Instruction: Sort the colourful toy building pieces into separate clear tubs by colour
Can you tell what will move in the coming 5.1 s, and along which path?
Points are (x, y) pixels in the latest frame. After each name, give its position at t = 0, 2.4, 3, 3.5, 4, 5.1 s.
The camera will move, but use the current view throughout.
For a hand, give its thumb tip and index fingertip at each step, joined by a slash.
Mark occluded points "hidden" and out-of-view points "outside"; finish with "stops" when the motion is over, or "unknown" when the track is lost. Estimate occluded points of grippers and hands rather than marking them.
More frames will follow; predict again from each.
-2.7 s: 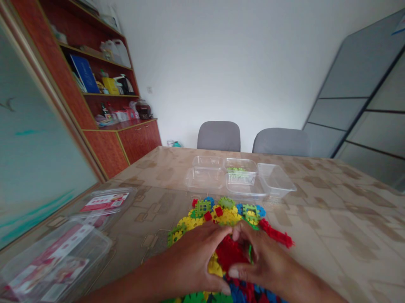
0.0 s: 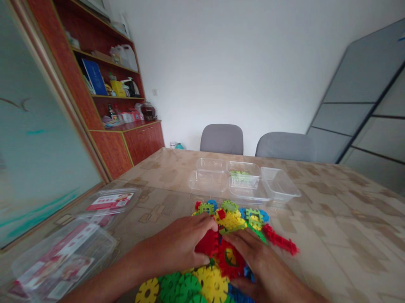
red square building pieces: (208, 243) (202, 187) stops
left hand: (207, 261)/(220, 234) (209, 178)/(209, 175) (203, 248)/(214, 220) (204, 254)/(223, 230) (205, 226)/(221, 220) (211, 239)/(229, 234)
right hand: (237, 281)/(219, 237) (265, 238)/(253, 227) (276, 244)/(261, 233) (263, 250)/(253, 244) (263, 242)/(256, 243) outside/(246, 300)

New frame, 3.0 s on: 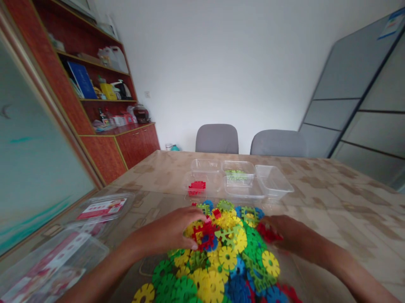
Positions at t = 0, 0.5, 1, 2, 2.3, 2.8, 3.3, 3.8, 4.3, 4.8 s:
left hand: (198, 250)/(209, 220) (200, 255)/(219, 230) (200, 228)/(216, 220) (207, 240)/(224, 234) (215, 275)/(229, 256) (196, 278)/(211, 246) (199, 279)/(213, 253) (200, 244)/(216, 219) (209, 252)/(224, 219) (195, 235)/(204, 223)
right hand: (271, 241)/(257, 231) (258, 248)/(249, 243) (258, 240)/(252, 241) outside/(243, 298) (251, 274)/(238, 271) (279, 278)/(253, 241) (269, 261)/(256, 250) unknown

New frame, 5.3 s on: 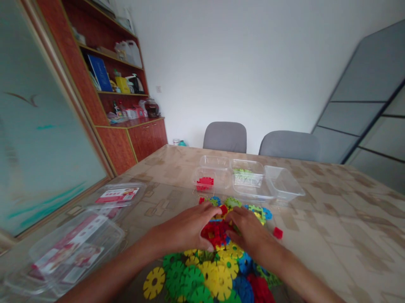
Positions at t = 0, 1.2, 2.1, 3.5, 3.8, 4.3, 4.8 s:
red round building pieces: (216, 233) (220, 233) (218, 235) (205, 179) stops
left hand: (213, 253)/(223, 217) (217, 242)/(222, 223) (216, 257)/(229, 221) (218, 178)/(220, 175) (211, 178)/(212, 176) (214, 205)/(224, 207) outside/(226, 289)
right hand: (232, 230)/(227, 228) (227, 236)/(227, 234) (240, 235)/(239, 238) (252, 219)/(251, 228) (251, 219)/(250, 227) (256, 224)/(252, 229) outside/(233, 283)

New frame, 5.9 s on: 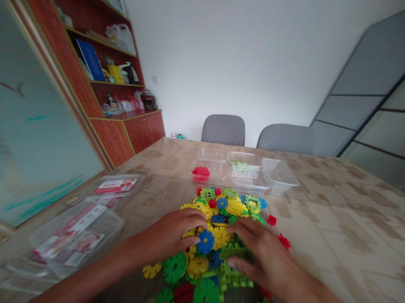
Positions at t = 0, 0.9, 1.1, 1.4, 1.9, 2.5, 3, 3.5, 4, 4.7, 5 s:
bunch of yellow snowflake discs: hidden hidden hidden hidden (225, 255) (227, 262) (229, 253) (216, 238) (278, 169) (273, 178) (275, 183)
left hand: (199, 241)/(209, 229) (205, 250)/(207, 231) (200, 235)/(207, 231) (197, 222)/(203, 219) (187, 237)/(200, 219) (180, 236)/(191, 224) (191, 226)/(196, 224) (205, 237)/(207, 233) (200, 222)/(204, 225) (191, 210)/(197, 207) (195, 221)/(202, 206)
right hand: (233, 259)/(227, 236) (222, 239)/(218, 229) (231, 225)/(226, 227) (217, 245)/(209, 234) (222, 234)/(226, 236) (231, 270)/(217, 247) (234, 257)/(227, 250) (221, 239)/(216, 236) (275, 169)/(276, 171) (275, 179)/(272, 183) (276, 178)/(271, 179)

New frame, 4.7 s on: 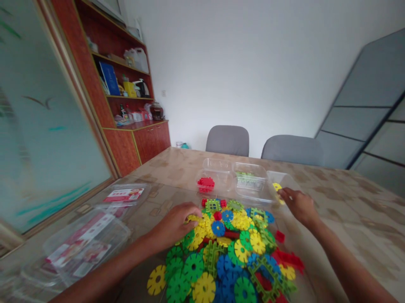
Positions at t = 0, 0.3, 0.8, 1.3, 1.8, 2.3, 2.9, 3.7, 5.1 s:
bunch of yellow snowflake discs: hidden hidden (239, 221) (243, 221) (236, 222) (229, 232) (215, 248) (248, 199) (279, 190)
left hand: (197, 223)/(202, 219) (200, 234)/(207, 219) (201, 227)/(207, 227) (205, 299)/(220, 297) outside/(218, 287) (209, 243)/(209, 238) (205, 246)/(214, 223) (209, 239)/(218, 215) (194, 256)/(201, 258)
right hand: (281, 191)/(278, 195) (282, 191)/(276, 191) (266, 246)/(248, 231) (244, 223)/(237, 218) (241, 226)/(240, 220) (228, 231)/(233, 231) (215, 252)/(214, 248) (250, 203)/(255, 204) unknown

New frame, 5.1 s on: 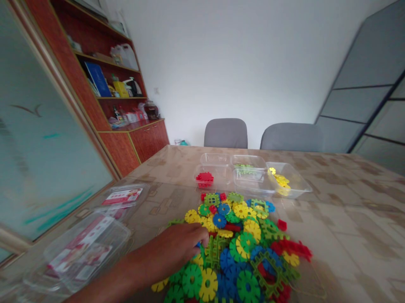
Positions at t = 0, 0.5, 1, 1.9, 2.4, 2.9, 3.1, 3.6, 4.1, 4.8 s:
bunch of green snowflake discs: hidden hidden (246, 244) (246, 263) (240, 295) (236, 275) (235, 268) (244, 228) (238, 253) (231, 232)
bunch of green snowflake discs: hidden (218, 247) (218, 247) (208, 238) (187, 251) (194, 275) (198, 264) (177, 265) (197, 250) (221, 232)
left hand: (195, 251)/(202, 253) (220, 240)/(232, 242) (219, 279)/(231, 244) (207, 235)/(220, 238) (192, 252)/(198, 252) (190, 288)/(200, 269) (196, 270)/(198, 260) (173, 264)/(189, 255) unknown

